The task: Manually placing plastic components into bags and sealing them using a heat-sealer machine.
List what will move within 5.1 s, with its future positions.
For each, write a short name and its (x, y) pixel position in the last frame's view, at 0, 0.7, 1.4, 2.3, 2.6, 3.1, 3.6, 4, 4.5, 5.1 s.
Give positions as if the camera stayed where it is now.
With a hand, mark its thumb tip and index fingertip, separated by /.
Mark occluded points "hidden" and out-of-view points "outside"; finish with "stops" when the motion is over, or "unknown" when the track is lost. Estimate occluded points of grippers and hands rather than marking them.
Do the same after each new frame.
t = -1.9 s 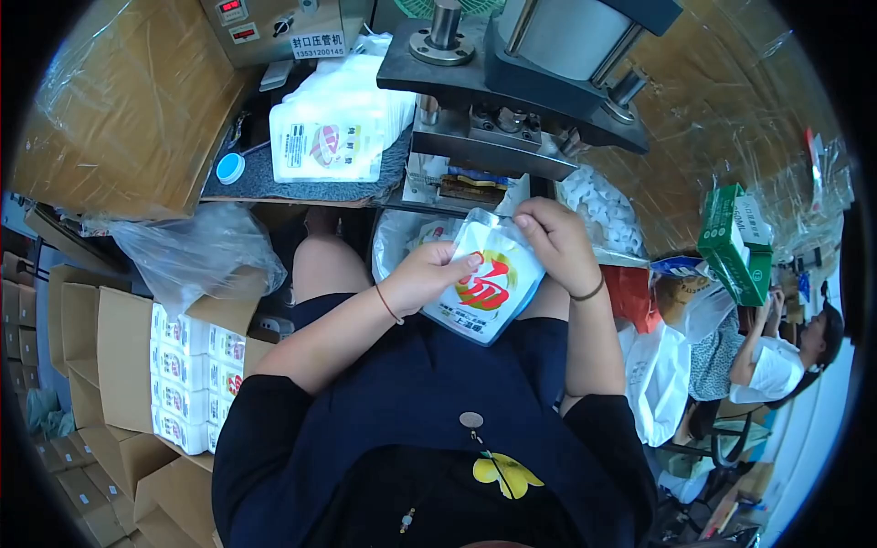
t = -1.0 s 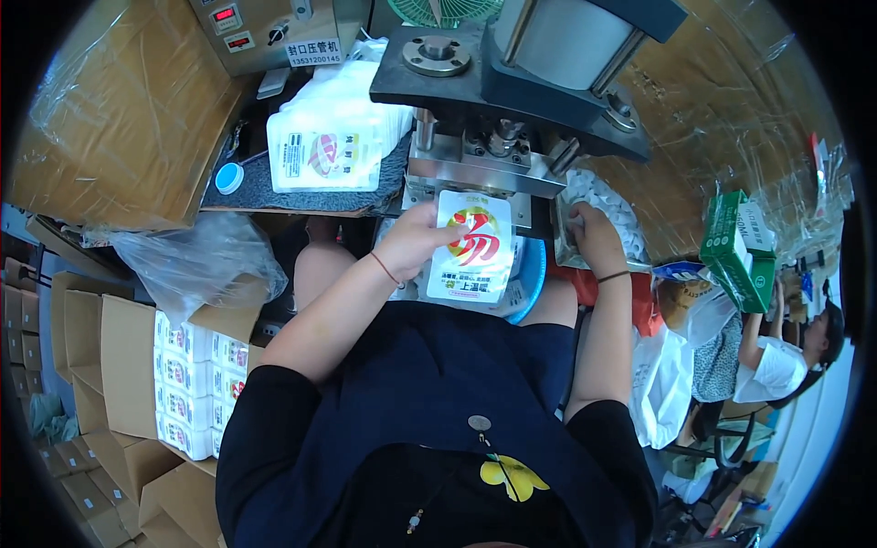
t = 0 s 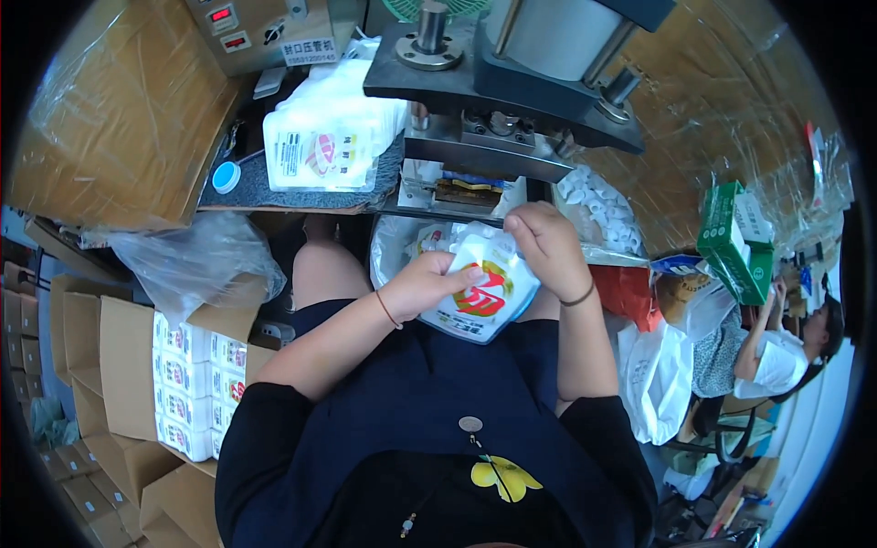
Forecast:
printed white pouch: (481, 285) (464, 243) (464, 243) hidden hidden hidden hidden hidden hidden hidden
printed white pouch: (321, 153) (314, 149) (438, 255) (492, 299) (465, 249) (455, 248) hidden hidden hidden hidden
printed white pouch: hidden hidden (319, 148) (319, 148) (319, 148) (348, 192) (479, 258) (477, 282) (465, 245) (465, 245)
printed white pouch: hidden hidden hidden hidden hidden hidden (320, 148) (320, 148) (318, 148) (454, 249)
left hand: (479, 274)/(484, 279) (372, 168)/(336, 135) (436, 261)/(422, 260) (484, 293)/(491, 298) (460, 245)/(469, 235) (348, 222)/(357, 192) (459, 266)/(454, 267) (471, 293)/(482, 282) (378, 170)/(349, 135) (447, 253)/(440, 254)
right hand: (512, 221)/(509, 223) (578, 214)/(583, 202) (568, 210)/(564, 205) (520, 236)/(515, 229) (572, 223)/(571, 202) (604, 211)/(613, 190) (518, 211)/(515, 205) (564, 206)/(560, 190) (575, 217)/(577, 200) (509, 202)/(512, 196)

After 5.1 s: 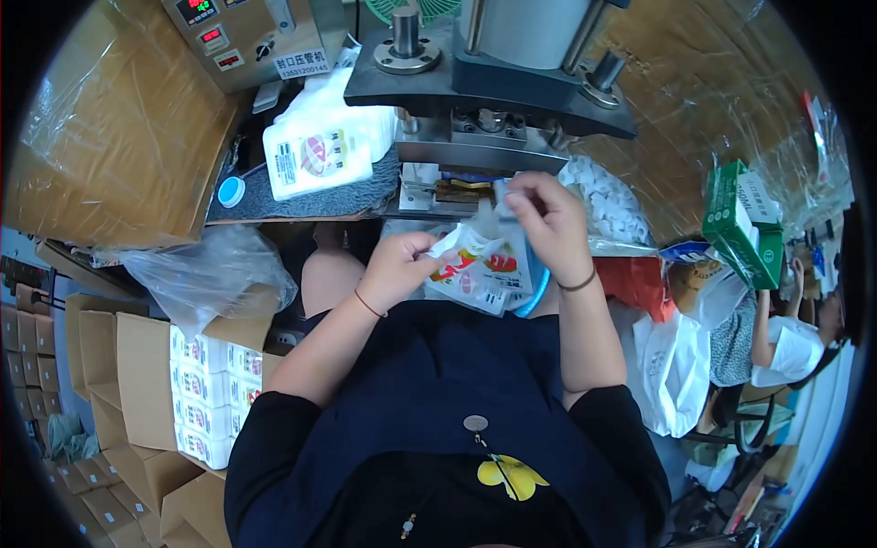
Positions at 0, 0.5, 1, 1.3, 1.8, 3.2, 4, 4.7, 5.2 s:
printed white pouch: (459, 252) (477, 265) (447, 239) (447, 239) (447, 239) hidden hidden hidden hidden
printed white pouch: (318, 156) (318, 156) (315, 167) (340, 185) (330, 172) (467, 246) hidden hidden hidden
printed white pouch: hidden hidden hidden hidden hidden (315, 160) (479, 294) (474, 246) (474, 246)
printed white pouch: hidden hidden hidden hidden hidden hidden (319, 166) (317, 162) (436, 246)
white plastic spout: (504, 199) (484, 199) hidden hidden hidden hidden hidden hidden hidden
left hand: (452, 257)/(446, 258) (469, 264)/(478, 252) (343, 194)/(323, 161) (342, 224)/(350, 200) (327, 208)/(333, 192) (384, 187)/(359, 165) (467, 280)/(472, 288) (373, 170)/(337, 141) (428, 256)/(424, 254)
right hand: (508, 202)/(511, 197) (589, 204)/(590, 187) (569, 216)/(571, 196) (564, 212)/(572, 189) (580, 211)/(590, 203) (592, 214)/(598, 195) (514, 230)/(516, 233) (588, 216)/(583, 208) (508, 217)/(504, 209)

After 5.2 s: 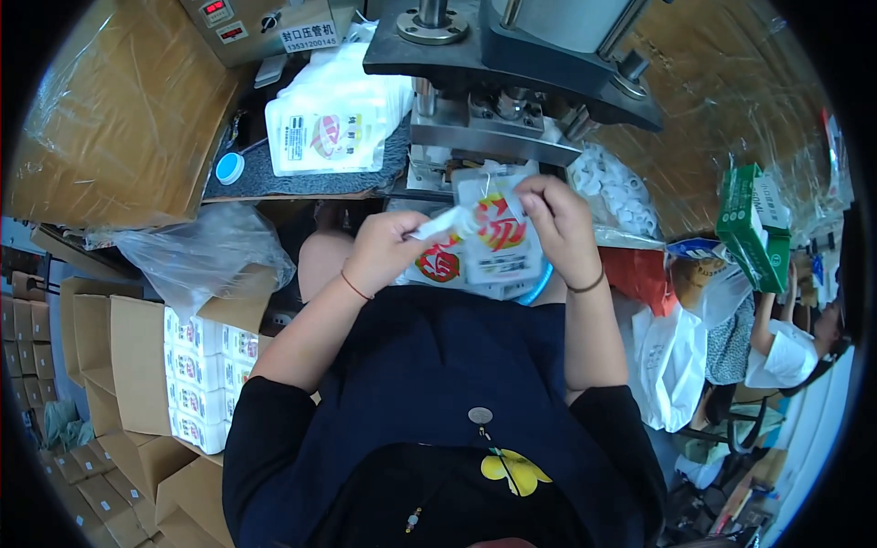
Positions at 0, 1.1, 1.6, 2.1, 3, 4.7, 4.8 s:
printed white pouch: (444, 226) (475, 228) (477, 227) hidden hidden hidden hidden
printed white pouch: (325, 137) (325, 137) (396, 195) (494, 279) (478, 225) hidden hidden
printed white pouch: hidden hidden (324, 140) (324, 140) (356, 186) (481, 226) (479, 223)
left hand: (435, 237)/(430, 234) (474, 217)/(481, 208) (377, 204)/(385, 196) (492, 275)/(498, 279) (364, 206)/(361, 185) (477, 219)/(485, 213) (473, 219)/(481, 214)
right hand: (522, 200)/(518, 192) (583, 201)/(581, 182) (590, 200)/(592, 186) (528, 208)/(527, 206) (604, 197)/(606, 185) (606, 207)/(609, 197) (612, 216)/(614, 208)

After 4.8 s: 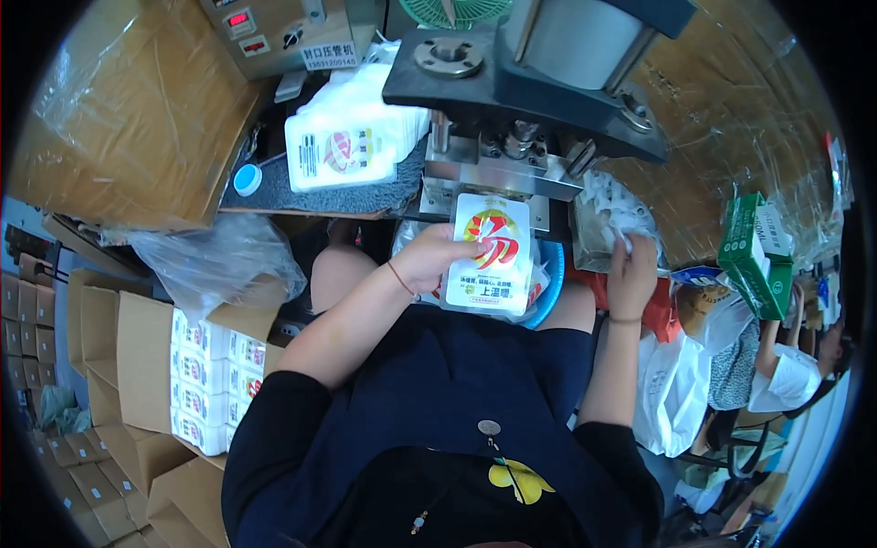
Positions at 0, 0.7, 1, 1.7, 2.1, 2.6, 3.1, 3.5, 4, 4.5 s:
printed white pouch: (489, 253) (474, 264) (454, 273) (455, 285) (456, 283) (458, 282) (455, 283) (498, 302) (484, 290) (474, 293)
printed white pouch: (340, 152) (340, 152) (340, 152) (340, 152) (340, 152) (340, 152) (340, 152) (340, 152) (340, 152) (370, 203)
left hand: (484, 248)/(492, 243) (447, 269)/(456, 265) (432, 277)/(434, 275) (434, 287)/(436, 283) (437, 288)/(437, 284) (439, 289)/(438, 286) (429, 286)/(426, 286) (451, 299)/(473, 289) (455, 312)/(472, 298) (386, 228)/(387, 196)
right hand: (619, 248)/(622, 241) (556, 288)/(554, 289) (541, 278)/(539, 280) (530, 274)/(529, 276) (527, 267)/(527, 268) (529, 256)/(529, 257) (534, 254)/(535, 255) (548, 341)/(550, 343) (631, 279)/(631, 271) (612, 248)/(619, 235)

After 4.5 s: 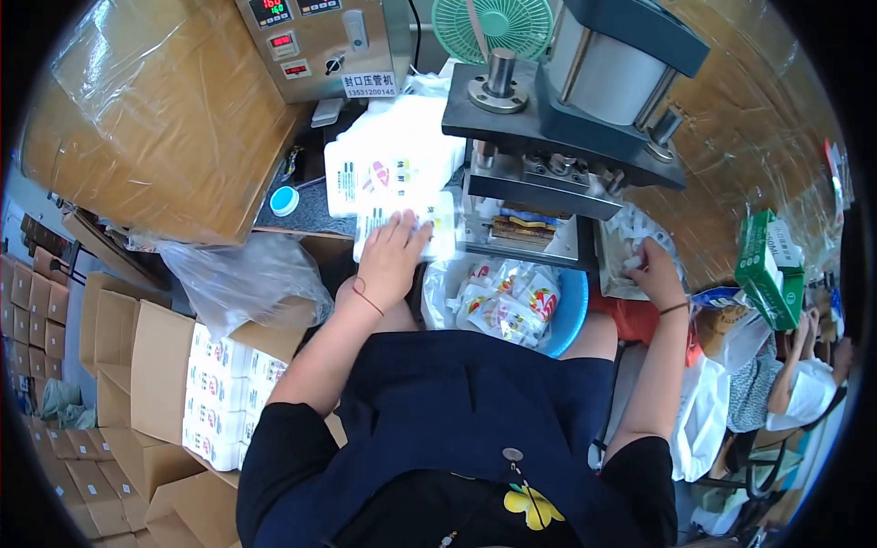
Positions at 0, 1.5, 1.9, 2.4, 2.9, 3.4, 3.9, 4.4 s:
printed white pouch: (406, 226) (517, 279) (517, 279) hidden hidden hidden hidden hidden
printed white pouch: (380, 175) (379, 181) (431, 240) (524, 309) (524, 311) (518, 283) (518, 283) hidden
printed white pouch: hidden hidden (379, 179) (379, 179) (379, 179) (377, 181) (499, 286) (535, 332)
white plastic spout: hidden hidden hidden (571, 272) (541, 250) hidden hidden hidden
left hand: (420, 251)/(422, 220) (425, 215)/(400, 178) (422, 244)/(427, 243) (512, 309)/(505, 311) (521, 312)/(530, 302) (423, 222)/(410, 185) (491, 292)/(488, 288) (536, 315)/(540, 323)
right hand: (634, 270)/(641, 256) (626, 258)/(628, 242) (628, 243)/(628, 238) (574, 269)/(564, 259) (621, 246)/(625, 228) (630, 251)/(636, 240) (556, 251)/(557, 236) (574, 273)/(570, 269)

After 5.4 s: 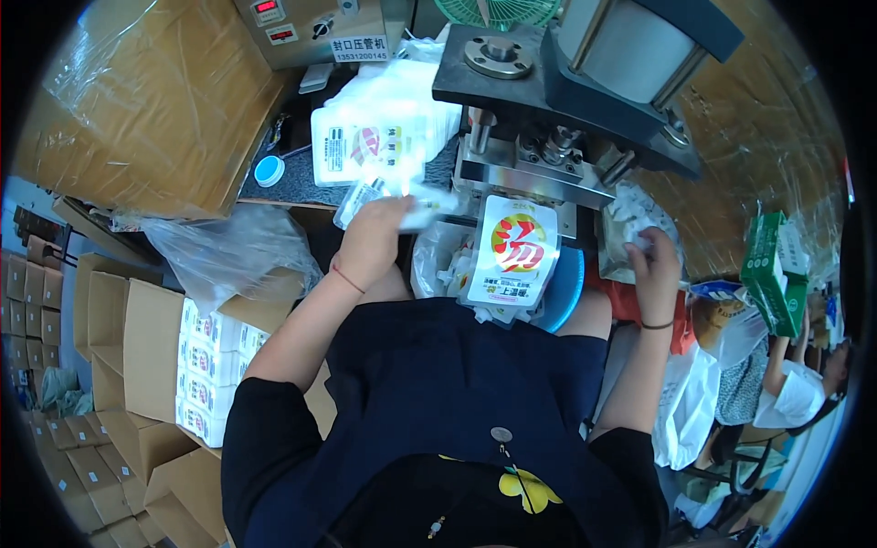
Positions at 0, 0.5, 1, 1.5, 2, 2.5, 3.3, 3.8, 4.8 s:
printed white pouch: (397, 204) (518, 302) (512, 255) (512, 256) hidden hidden hidden hidden hidden
printed white pouch: hidden (366, 151) (366, 151) (391, 215) (519, 294) (537, 319) (513, 259) hidden hidden
printed white pouch: hidden hidden hidden (392, 169) (399, 191) (399, 191) (394, 198) (504, 274) (513, 258)
printed white pouch: hidden hidden hidden hidden (368, 145) (368, 145) (368, 145) (368, 145) (400, 193)
white plastic spout: hidden hidden hidden hidden hidden hidden (591, 259) (532, 224) hidden
left hand: (403, 221)/(406, 197) (514, 294)/(516, 297) (512, 250)/(520, 239) (410, 228)/(418, 207) (513, 289)/(512, 293) (535, 312)/(538, 313) (415, 218)/(411, 181) (497, 275)/(494, 276) (405, 222)/(410, 192)
right hand: (632, 244)/(640, 232) (551, 243)/(555, 239) (619, 234)/(625, 217) (641, 235)/(644, 239) (553, 244)/(559, 245) (568, 257)/(573, 254) (589, 255)/(588, 254) (543, 226)/(543, 218) (628, 232)/(628, 223)

